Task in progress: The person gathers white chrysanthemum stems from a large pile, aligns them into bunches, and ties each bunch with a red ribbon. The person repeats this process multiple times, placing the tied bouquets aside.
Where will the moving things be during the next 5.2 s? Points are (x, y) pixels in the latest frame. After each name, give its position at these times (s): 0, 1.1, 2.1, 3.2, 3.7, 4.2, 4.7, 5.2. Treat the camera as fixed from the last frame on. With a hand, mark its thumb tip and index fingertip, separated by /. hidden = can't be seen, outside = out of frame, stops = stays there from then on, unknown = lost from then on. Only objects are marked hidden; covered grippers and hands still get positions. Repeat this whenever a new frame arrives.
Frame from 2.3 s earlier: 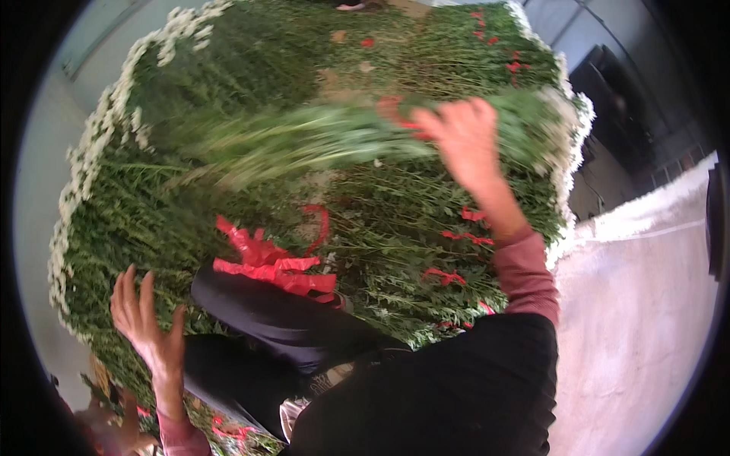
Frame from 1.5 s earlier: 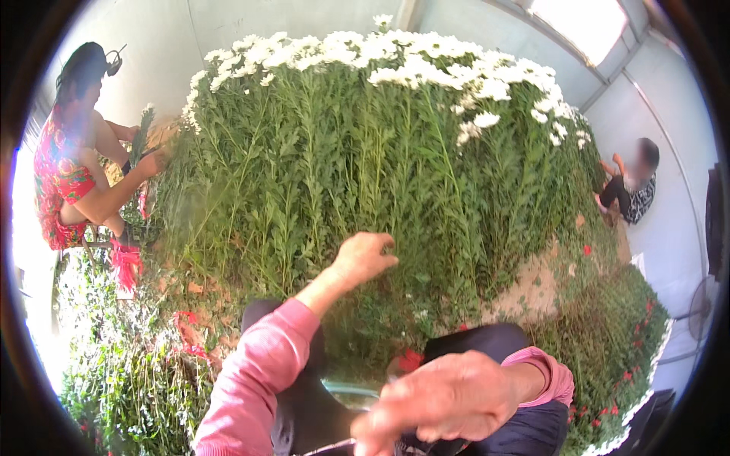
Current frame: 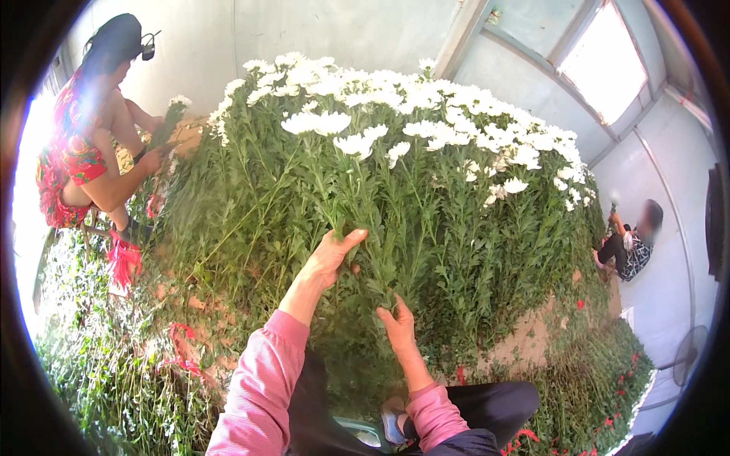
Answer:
bunch of white chrysanthemums: (346, 234) (358, 239) (339, 240) (325, 251) (311, 241) (325, 238) (327, 244) (318, 241)
left hand: (364, 225)/(356, 225) (376, 239)/(375, 233) (354, 222)/(359, 218) (323, 228)/(334, 235) (311, 220)/(316, 227) (325, 223)/(336, 223) (325, 225)/(335, 224) (316, 221)/(321, 224)
right hand: (382, 306)/(385, 293) (386, 276)/(383, 274) (380, 286)/(380, 284) (397, 296)/(398, 287) (393, 247)/(397, 243) (428, 249)/(430, 244) (356, 278)/(354, 267) (394, 243)/(405, 234)

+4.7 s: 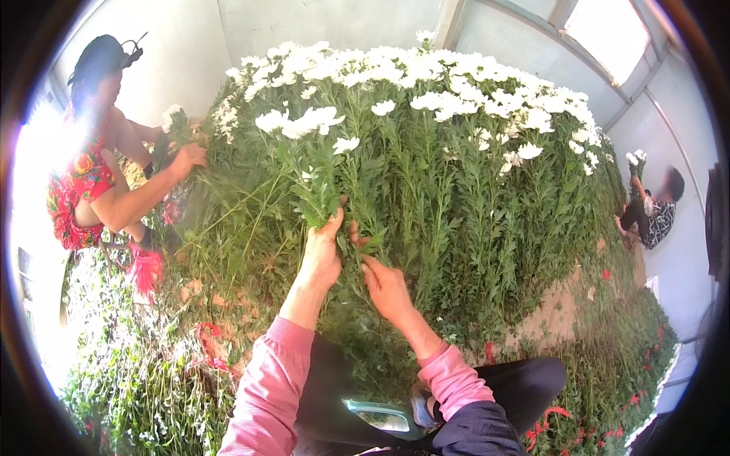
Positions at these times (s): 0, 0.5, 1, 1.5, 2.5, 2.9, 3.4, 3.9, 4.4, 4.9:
bunch of white chrysanthemums: (340, 228) (329, 226) (346, 229) (337, 234) (259, 271) (277, 265) (345, 243) (365, 238) (358, 231) (400, 235)
left hand: (335, 209)/(345, 208) (326, 206)/(332, 209) (342, 205)/(351, 203) (326, 209)/(337, 205) (256, 252)/(260, 246) (272, 242)/(281, 236) (341, 223)/(351, 226) (353, 212)/(366, 213) (373, 233)/(375, 227) (392, 254)/(393, 255)
right hand: (373, 260)/(370, 249) (411, 221)/(422, 211) (459, 176)/(456, 178) (373, 259)/(377, 256) (339, 277)/(349, 268) (416, 263)/(418, 258) (445, 267)/(446, 264) (400, 282)/(415, 253) (376, 268)/(401, 239) (410, 218)/(399, 197)

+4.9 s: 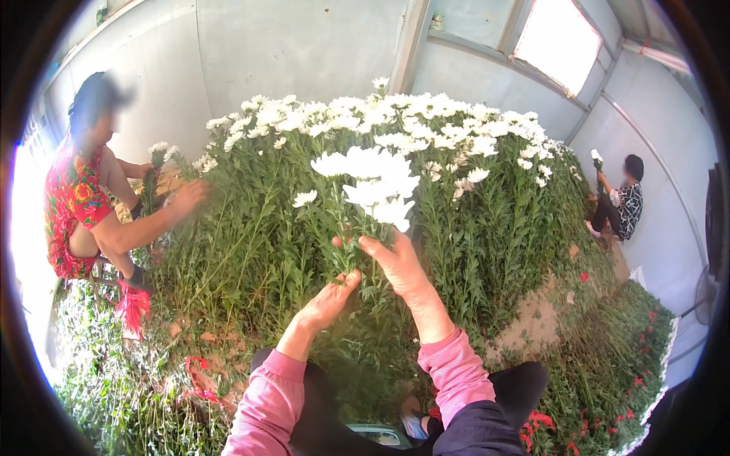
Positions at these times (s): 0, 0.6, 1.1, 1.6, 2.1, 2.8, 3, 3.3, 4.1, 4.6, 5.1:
bunch of white chrysanthemums: (359, 256) (357, 263) (343, 269) (281, 273) (312, 262) (344, 251) (330, 255) (312, 263) (325, 257) (325, 254) (311, 252)
left hand: (355, 274)/(359, 279) (368, 284)/(364, 264) (363, 291)/(363, 281) (288, 260)/(294, 263) (308, 248)/(311, 246) (357, 268)/(361, 260) (341, 260)/(344, 258) (310, 250)/(316, 256) (332, 249)/(340, 253) (335, 246)/(334, 243) (317, 242)/(321, 246)
right hand: (362, 239)/(354, 224) (365, 247)/(356, 244) (366, 231)/(354, 230) (344, 284)/(350, 283) (347, 306)/(348, 293) (356, 213)/(359, 202) (356, 222)/(359, 213) (430, 256)/(438, 255) (406, 286)/(405, 284) (367, 318)/(368, 299) (397, 235)/(403, 231)

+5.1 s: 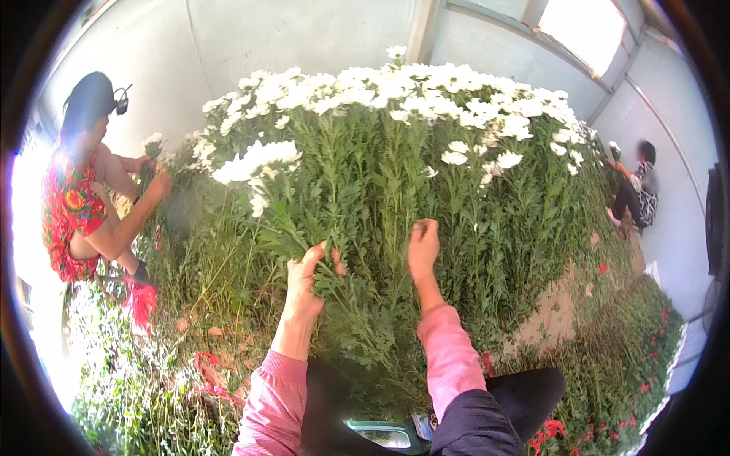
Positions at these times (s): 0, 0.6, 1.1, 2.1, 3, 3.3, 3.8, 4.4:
bunch of white chrysanthemums: (317, 253) (321, 250) (326, 251) (325, 246) (423, 416) (411, 432) (384, 417) (393, 420)
left hand: (324, 243)/(330, 245) (328, 246)/(333, 248) (335, 247)/(343, 250) (336, 254)/(332, 241) outside/(403, 410) outside/(399, 411) (350, 434)/(353, 419) (378, 441)/(382, 408)
right hand: (417, 224)/(424, 219) (415, 221)/(421, 212) (382, 232)/(378, 226) (357, 252)/(348, 242) (401, 453)/(408, 405) (402, 454)/(396, 433) (389, 430)/(385, 411) (403, 432)/(410, 405)

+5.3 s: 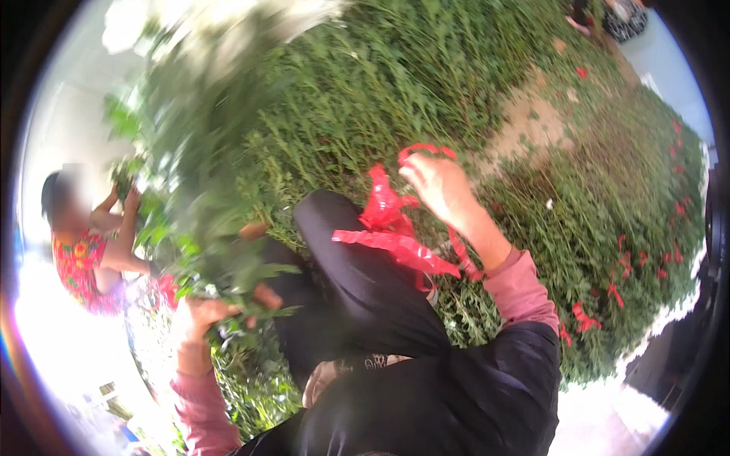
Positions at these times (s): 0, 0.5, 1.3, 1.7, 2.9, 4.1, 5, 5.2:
bunch of white chrysanthemums: (211, 228) (261, 246) (275, 275) (269, 281) (276, 282) (277, 283) (281, 276) (284, 276)
red ribbon strip: hidden hidden (293, 254) (311, 272) (277, 259) (272, 248) (303, 274) (290, 263)
left hand: (240, 303)/(258, 240) (265, 293)/(265, 259) (318, 271)/(314, 253) (313, 272)/(312, 248) (259, 244)/(276, 244) (291, 271)/(294, 259) (282, 252)/(282, 242) (287, 247)/(282, 241)
right hand: (405, 173)/(409, 167) (307, 261)/(312, 260) (253, 221)/(260, 238) (284, 245)/(299, 232) (284, 270)/(285, 251) (304, 280)/(311, 276) (303, 244)/(286, 221) (297, 246)/(287, 234)

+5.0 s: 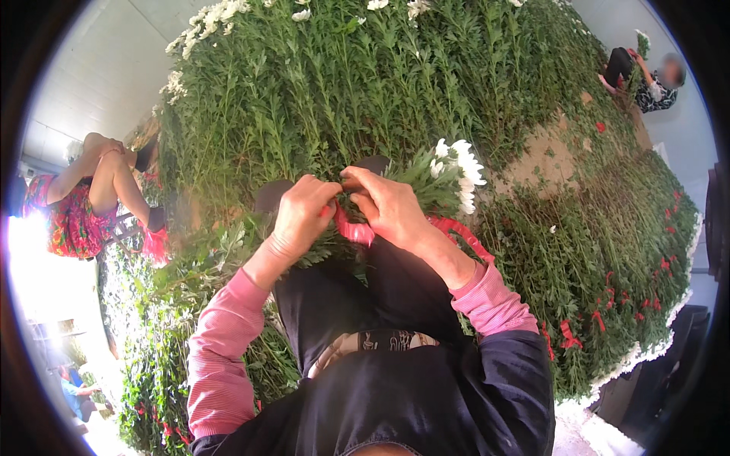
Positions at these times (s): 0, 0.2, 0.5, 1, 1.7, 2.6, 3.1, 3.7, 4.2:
bunch of white chrysanthemums: (325, 222) (327, 224) (325, 228) (313, 216) (636, 252) hidden hidden hidden hidden
red ribbon strip: (348, 226) (336, 212) (333, 215) (308, 216) (646, 304) hidden hidden hidden hidden
bunch of white chrysanthemums: hidden hidden hidden hidden hidden hidden (326, 83) (332, 72) (284, 100)
left hand: (330, 200)/(336, 189) (337, 196)/(335, 189) (328, 211)/(325, 209) (278, 259)/(266, 214) (371, 193)/(396, 156) (327, 104)/(320, 96) (331, 92)/(317, 90) (335, 104)/(330, 115) (273, 104)/(279, 104)
right hand: (357, 196)/(349, 169) (350, 197)/(342, 184) (351, 202)/(349, 193) (341, 208)/(336, 196) (647, 316)/(662, 300) (354, 111)/(360, 103) (334, 113)/(345, 108) (339, 78)/(340, 86) (293, 132)/(295, 142)

